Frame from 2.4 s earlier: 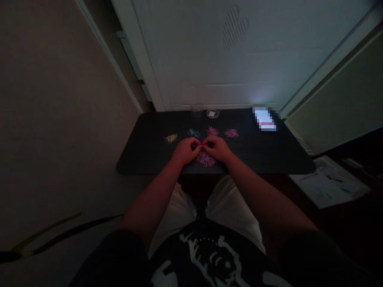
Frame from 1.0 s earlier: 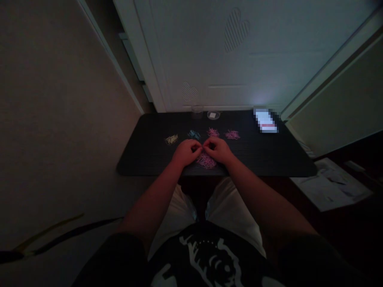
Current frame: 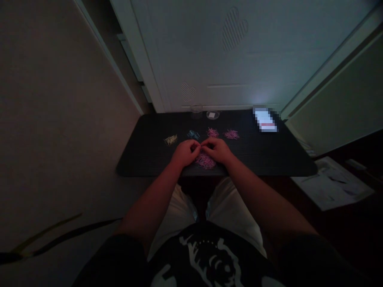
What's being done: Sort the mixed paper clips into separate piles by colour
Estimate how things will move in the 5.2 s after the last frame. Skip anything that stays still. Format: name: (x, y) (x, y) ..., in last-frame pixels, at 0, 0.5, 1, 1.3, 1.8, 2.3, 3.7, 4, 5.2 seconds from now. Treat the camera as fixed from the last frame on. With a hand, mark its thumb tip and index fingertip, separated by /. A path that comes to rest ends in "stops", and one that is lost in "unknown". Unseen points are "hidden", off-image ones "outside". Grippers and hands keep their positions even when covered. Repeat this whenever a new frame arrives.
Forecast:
left hand: (200, 148)/(200, 149) (199, 149)/(199, 147) (201, 150)/(205, 142) (202, 150)/(205, 143) (201, 148)/(203, 145) (201, 149)/(201, 147) (202, 149)/(201, 146) (202, 149)/(201, 147) (202, 150)/(198, 149)

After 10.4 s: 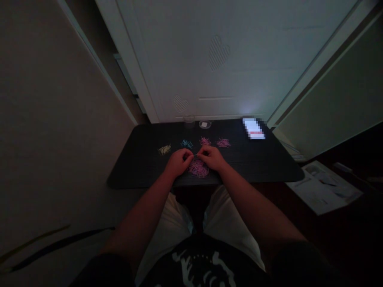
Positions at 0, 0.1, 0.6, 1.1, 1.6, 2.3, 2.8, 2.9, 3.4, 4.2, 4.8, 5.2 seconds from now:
blue paper clip: (194, 155) (194, 155) (192, 153) (188, 144) hidden hidden hidden hidden hidden hidden hidden hidden
pink paper clip: (197, 155) (197, 155) (197, 151) (204, 145) (203, 146) hidden hidden hidden hidden hidden hidden hidden
linked blue and pink paper clips: hidden hidden hidden hidden hidden (187, 162) (187, 157) (187, 156) (189, 158) (191, 158) (190, 157) (194, 154)
left hand: (192, 157)/(192, 158) (192, 157)/(192, 157) (191, 155)/(191, 156) (186, 144)/(186, 144) (178, 149)/(180, 147) (186, 165)/(186, 164) (184, 158)/(183, 158) (184, 158)/(183, 158) (187, 160)/(185, 160) (188, 160)/(186, 160) (186, 156)/(184, 157) (192, 156)/(192, 158)
right hand: (198, 156)/(199, 157) (198, 156)/(200, 158) (198, 152)/(197, 153) (205, 148)/(204, 149) (204, 150)/(202, 151) (202, 152)/(200, 152) (202, 152)/(201, 152) (202, 152)/(201, 153) (202, 152)/(201, 153) (198, 156)/(195, 155) (199, 158)/(196, 158) (196, 158)/(193, 156)

